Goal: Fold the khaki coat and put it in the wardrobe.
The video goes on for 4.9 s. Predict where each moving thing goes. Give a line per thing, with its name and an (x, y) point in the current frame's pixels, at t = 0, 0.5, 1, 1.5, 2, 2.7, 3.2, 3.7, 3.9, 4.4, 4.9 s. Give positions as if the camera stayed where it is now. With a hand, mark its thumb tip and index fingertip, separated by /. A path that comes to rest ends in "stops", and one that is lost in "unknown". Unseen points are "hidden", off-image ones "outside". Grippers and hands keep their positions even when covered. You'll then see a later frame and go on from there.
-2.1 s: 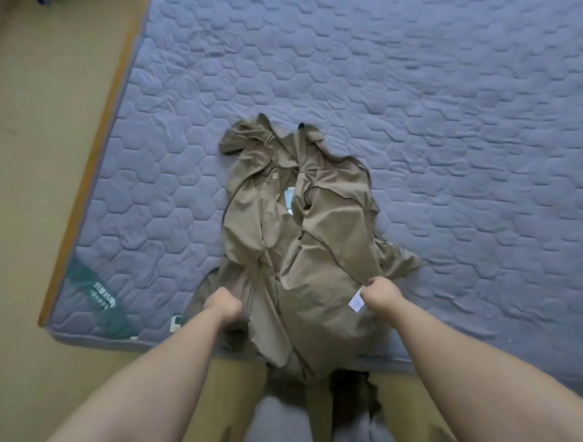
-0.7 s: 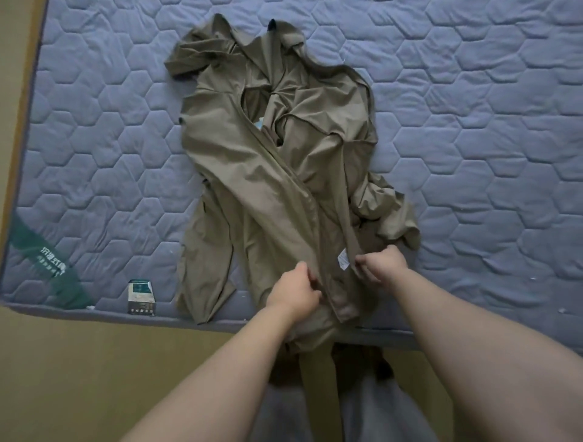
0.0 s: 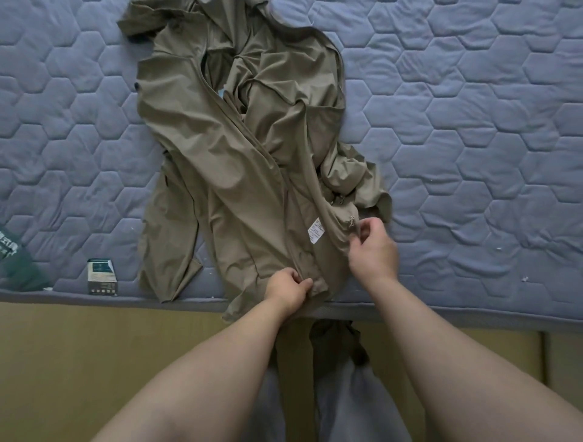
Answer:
khaki hooded coat: (255, 159) (259, 155) (252, 151) (253, 151) (258, 146) (256, 148) stops
left hand: (312, 281)/(300, 286) (299, 220)/(305, 219) (267, 223)/(272, 236) (271, 234)/(263, 247) (300, 233)/(311, 228) (342, 208)/(337, 231) (351, 203)/(342, 226) (358, 206)/(354, 223) (356, 206)/(352, 226) (347, 209)/(325, 228) (338, 233)/(336, 238)
right hand: (353, 234)/(356, 228) (323, 271)/(319, 262) (322, 213)/(325, 209) (357, 216)/(356, 213) (357, 217)/(360, 205) (348, 231)/(343, 222) (349, 236)/(356, 239) (351, 234)/(351, 243) (349, 236)/(344, 245) (353, 232)/(350, 249) (360, 238)/(356, 251)

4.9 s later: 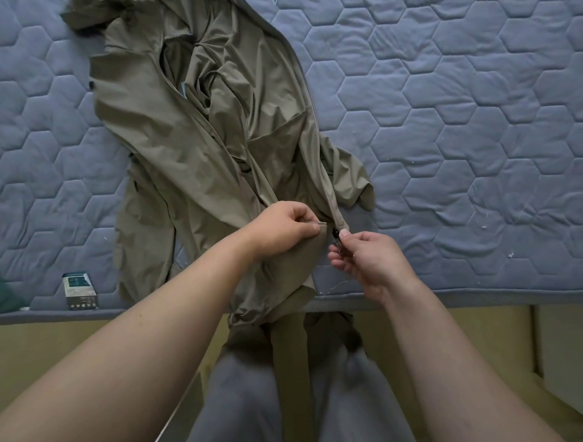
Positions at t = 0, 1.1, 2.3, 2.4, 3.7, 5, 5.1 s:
khaki hooded coat: (219, 146) (220, 150) (225, 151) (224, 152) (221, 162) (190, 173) (190, 178)
left hand: (317, 228)/(315, 232) (328, 240)/(326, 240) (298, 241)/(301, 258) (294, 237)/(299, 252) (297, 281)/(300, 287) (249, 161)/(234, 179) (232, 141)/(219, 165)
right hand: (340, 230)/(337, 244) (334, 230)/(342, 246) (308, 240)/(306, 251) (304, 238)/(303, 248) (302, 199)/(303, 203) (220, 118)/(216, 130) (216, 117)/(212, 131)

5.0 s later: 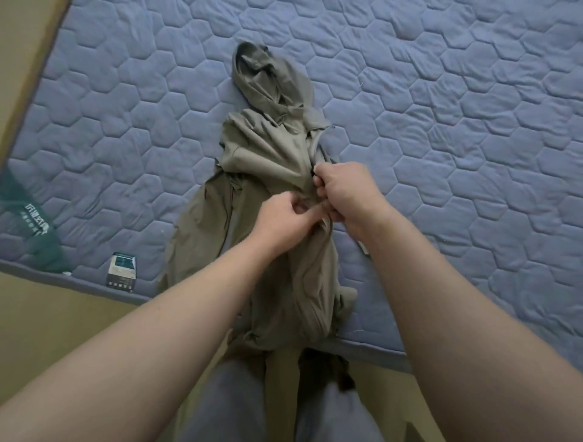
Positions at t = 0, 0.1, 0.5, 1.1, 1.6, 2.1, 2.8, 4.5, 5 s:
khaki hooded coat: (278, 205) (279, 209) (279, 218) (276, 226) (286, 213) (284, 214) (272, 116) outside outside
left hand: (326, 209)/(307, 219) (319, 190)/(302, 205) (312, 255)/(290, 259) (310, 204)/(299, 204) (269, 302)/(240, 294) (246, 287)/(248, 288) outside unknown
right hand: (317, 172)/(314, 181) (316, 171)/(313, 182) (320, 149)/(320, 159) (314, 135)/(298, 159) (328, 304)/(336, 291) (323, 240)/(331, 231) unknown

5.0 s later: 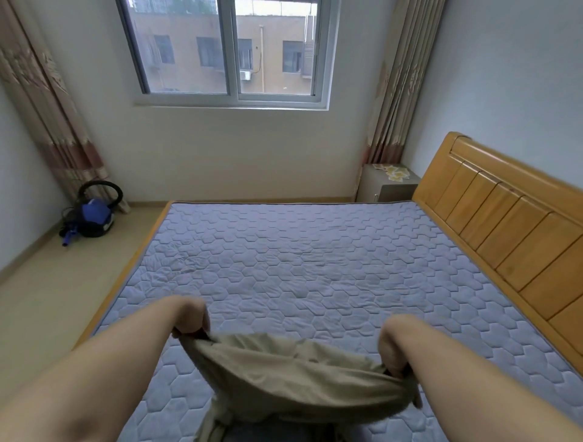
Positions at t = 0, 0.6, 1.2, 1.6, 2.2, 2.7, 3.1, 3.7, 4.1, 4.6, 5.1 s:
khaki hooded coat: (289, 346) (287, 342) (295, 130) (290, 272) (286, 344) (286, 384) (285, 404) (282, 396) (282, 396) (283, 390) (286, 380)

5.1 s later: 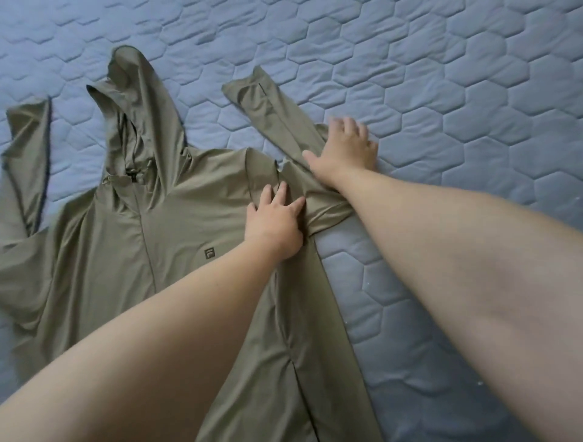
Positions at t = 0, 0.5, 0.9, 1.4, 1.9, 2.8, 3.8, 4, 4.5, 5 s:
khaki hooded coat: (173, 301) (175, 308) (174, 307) (183, 297) (201, 271) (208, 269) (215, 315) (214, 314) (223, 308) (219, 311)
left hand: (296, 229)/(302, 195) (283, 231)/(289, 209) (292, 239)/(289, 214) (358, 242)/(354, 213) (352, 183)/(345, 184) (357, 169)/(363, 159) (169, 397)/(173, 406) (147, 390)/(151, 414) (118, 435)/outside outside
right hand: (309, 152)/(332, 128) (435, 156)/(419, 164) (483, 161)/(468, 142) (436, 193)/(476, 180) (573, 141)/(573, 118) (565, 173)/(564, 167) outside outside outside/(175, 424) (195, 393)/(193, 392)

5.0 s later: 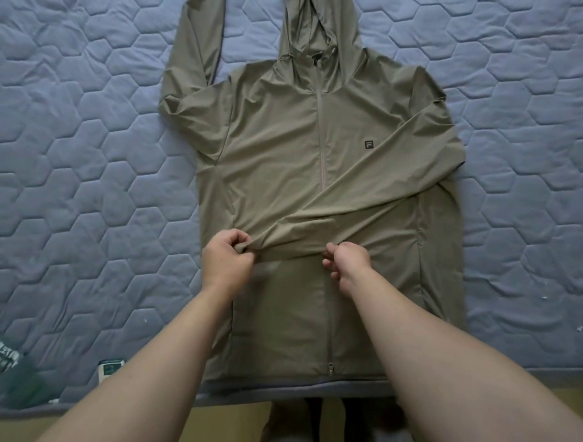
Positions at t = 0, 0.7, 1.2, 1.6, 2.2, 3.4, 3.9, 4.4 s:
left hand: (251, 255)/(253, 249) (237, 205)/(249, 194) (222, 258)/(226, 259) (236, 280)/(243, 264) (253, 274)/(250, 265) (212, 272)/(236, 263) (232, 256)/(225, 254) (217, 258)/(214, 261)
right hand: (329, 247)/(329, 245) (407, 175)/(399, 183) (426, 200)/(424, 186) (401, 197)/(399, 205) (243, 302)/(261, 284) (245, 311)/(247, 317) (243, 282)/(245, 292) (246, 288)/(240, 308)

